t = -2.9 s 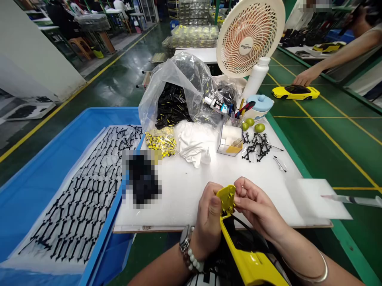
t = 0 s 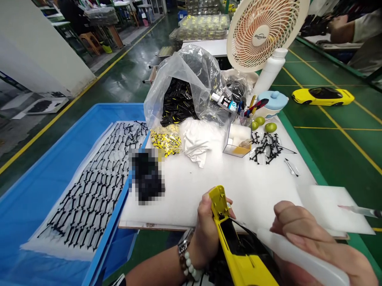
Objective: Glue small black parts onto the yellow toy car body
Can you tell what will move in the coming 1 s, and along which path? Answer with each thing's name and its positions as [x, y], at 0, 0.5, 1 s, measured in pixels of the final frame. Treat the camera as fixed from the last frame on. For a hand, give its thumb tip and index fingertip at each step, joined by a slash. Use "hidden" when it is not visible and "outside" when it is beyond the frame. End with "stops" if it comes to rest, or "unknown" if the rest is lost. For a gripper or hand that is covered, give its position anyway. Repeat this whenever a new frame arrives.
white needle-tip glue bottle: [301, 257] [293, 248] [332, 247]
right hand: [300, 265]/[296, 243] [285, 253]/[278, 229] [343, 256]/[321, 227]

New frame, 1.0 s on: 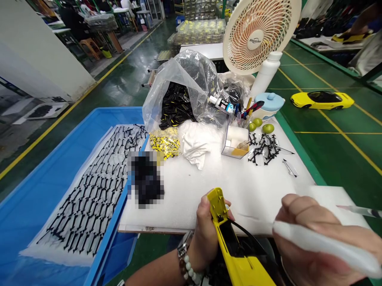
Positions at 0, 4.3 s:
yellow toy car body: [235, 251] [251, 255]
clear glue syringe: [364, 211] [256, 217]
left hand: [203, 195]/[225, 207] [219, 192]/[236, 206]
right hand: [335, 256]/[315, 228] outside

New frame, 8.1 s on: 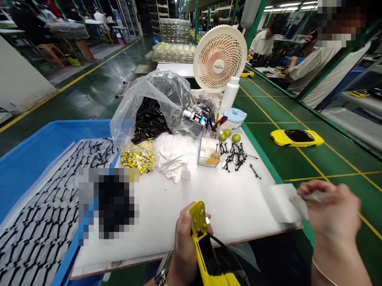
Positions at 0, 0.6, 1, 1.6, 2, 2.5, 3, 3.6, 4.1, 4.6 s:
yellow toy car body: [213, 258] [207, 269] [206, 277] [211, 276] [211, 277] [210, 278] [206, 282] [191, 259] [187, 244] [185, 252]
small black frame part with clear window: [255, 171] [251, 175] [248, 178] [207, 228] [204, 226] [201, 226] [198, 226] [198, 223] [194, 216] [192, 221]
left hand: [185, 209]/[201, 216] [177, 215]/[200, 222] [176, 218]/[198, 223] [180, 214]/[203, 224] [180, 215]/[203, 227] [179, 217]/[197, 216] [192, 229]/[191, 233] [186, 230]/[187, 234] [185, 226]/[181, 230] [184, 231]/[181, 234]

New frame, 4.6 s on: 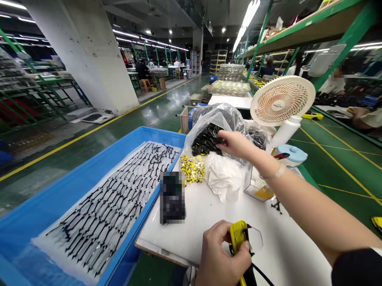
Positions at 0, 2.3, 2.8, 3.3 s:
yellow toy car body: [244, 266] [279, 284] [278, 285] outside
black part with yellow stripe: [219, 141] outside outside [293, 284]
left hand: [242, 245]/[240, 246] outside/[298, 269] outside/[303, 277] outside/[288, 270]

